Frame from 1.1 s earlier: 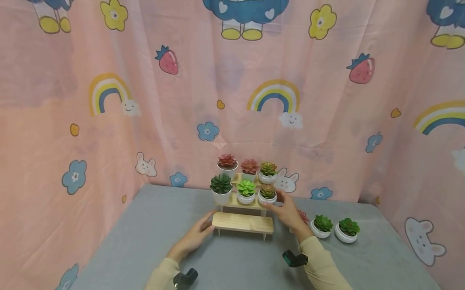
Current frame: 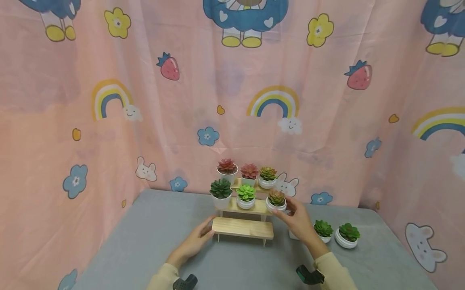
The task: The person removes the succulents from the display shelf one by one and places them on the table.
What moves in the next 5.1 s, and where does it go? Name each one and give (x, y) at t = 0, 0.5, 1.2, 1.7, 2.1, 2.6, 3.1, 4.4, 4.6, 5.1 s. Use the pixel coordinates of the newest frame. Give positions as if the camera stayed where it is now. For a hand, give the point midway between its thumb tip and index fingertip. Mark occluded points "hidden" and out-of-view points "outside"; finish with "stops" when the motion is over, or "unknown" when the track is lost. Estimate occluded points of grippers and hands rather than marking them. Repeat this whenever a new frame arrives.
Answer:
brownish-green succulent in round white pot: (276, 201) (284, 209) (297, 227) (301, 237) (303, 242) (303, 248) (303, 252) stops
right hand: (282, 199) (289, 206) (304, 225) (308, 236) (309, 241) (310, 245) (309, 250) (311, 249) (313, 240) (297, 219)

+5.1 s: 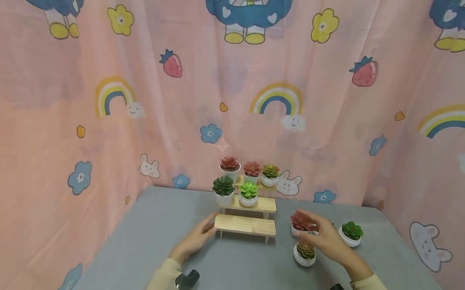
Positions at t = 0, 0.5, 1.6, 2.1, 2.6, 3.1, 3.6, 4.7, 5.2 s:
lime-green succulent in round white pot: (248, 193) (248, 193) (248, 193) (248, 193) (249, 192) (248, 193) (249, 195) (261, 201) (271, 210)
right hand: (300, 217) (282, 209) (269, 198) (263, 194) (260, 192) (258, 193) (253, 197) (264, 201) (275, 209)

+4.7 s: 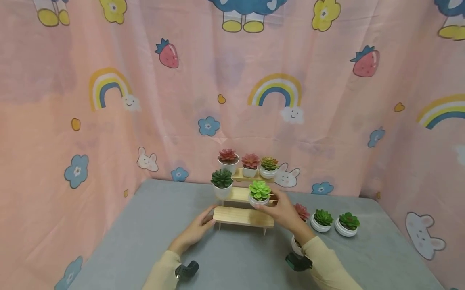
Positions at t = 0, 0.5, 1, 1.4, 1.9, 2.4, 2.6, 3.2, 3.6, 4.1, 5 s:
lime-green succulent in round white pot: (259, 194) (270, 202) (282, 208) (295, 212) (313, 218) (327, 222) (328, 225) (329, 239) (329, 243) stops
right hand: (263, 194) (273, 202) (285, 206) (298, 210) (317, 217) (330, 221) (332, 224) (337, 237) (335, 242) (337, 242) (343, 223)

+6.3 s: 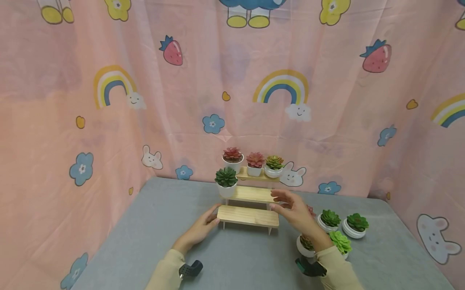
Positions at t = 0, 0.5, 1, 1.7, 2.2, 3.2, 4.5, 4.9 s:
dark green succulent in tall white pot: (227, 182) (227, 182) (227, 182) (226, 183) (225, 182) (244, 197) (324, 216) (346, 219)
right hand: (276, 197) (254, 188) (239, 180) (234, 180) (233, 180) (250, 195) (334, 211) (356, 216)

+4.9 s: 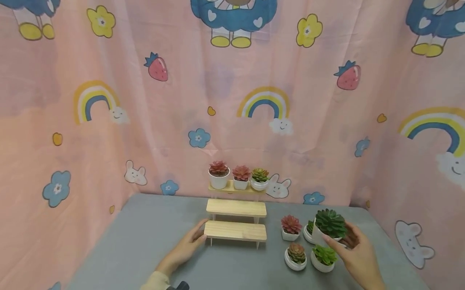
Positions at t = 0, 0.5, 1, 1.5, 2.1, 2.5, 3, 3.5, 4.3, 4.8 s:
dark green succulent in tall white pot: (329, 228) (352, 232) (360, 247) (355, 255) stops
right hand: (340, 224) (365, 227) (370, 240) (367, 251) (362, 250) (364, 230) (330, 210) (305, 199) (280, 190) (272, 180)

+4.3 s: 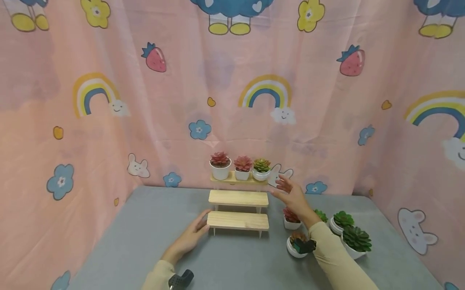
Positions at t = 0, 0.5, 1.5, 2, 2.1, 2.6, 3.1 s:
yellow-green succulent in round white pot: (262, 169) (262, 169) (262, 170) (272, 172) (274, 174) (285, 183) (295, 196)
right hand: (281, 180) (274, 171) (267, 172) (279, 173) (280, 175) (292, 184) (301, 195)

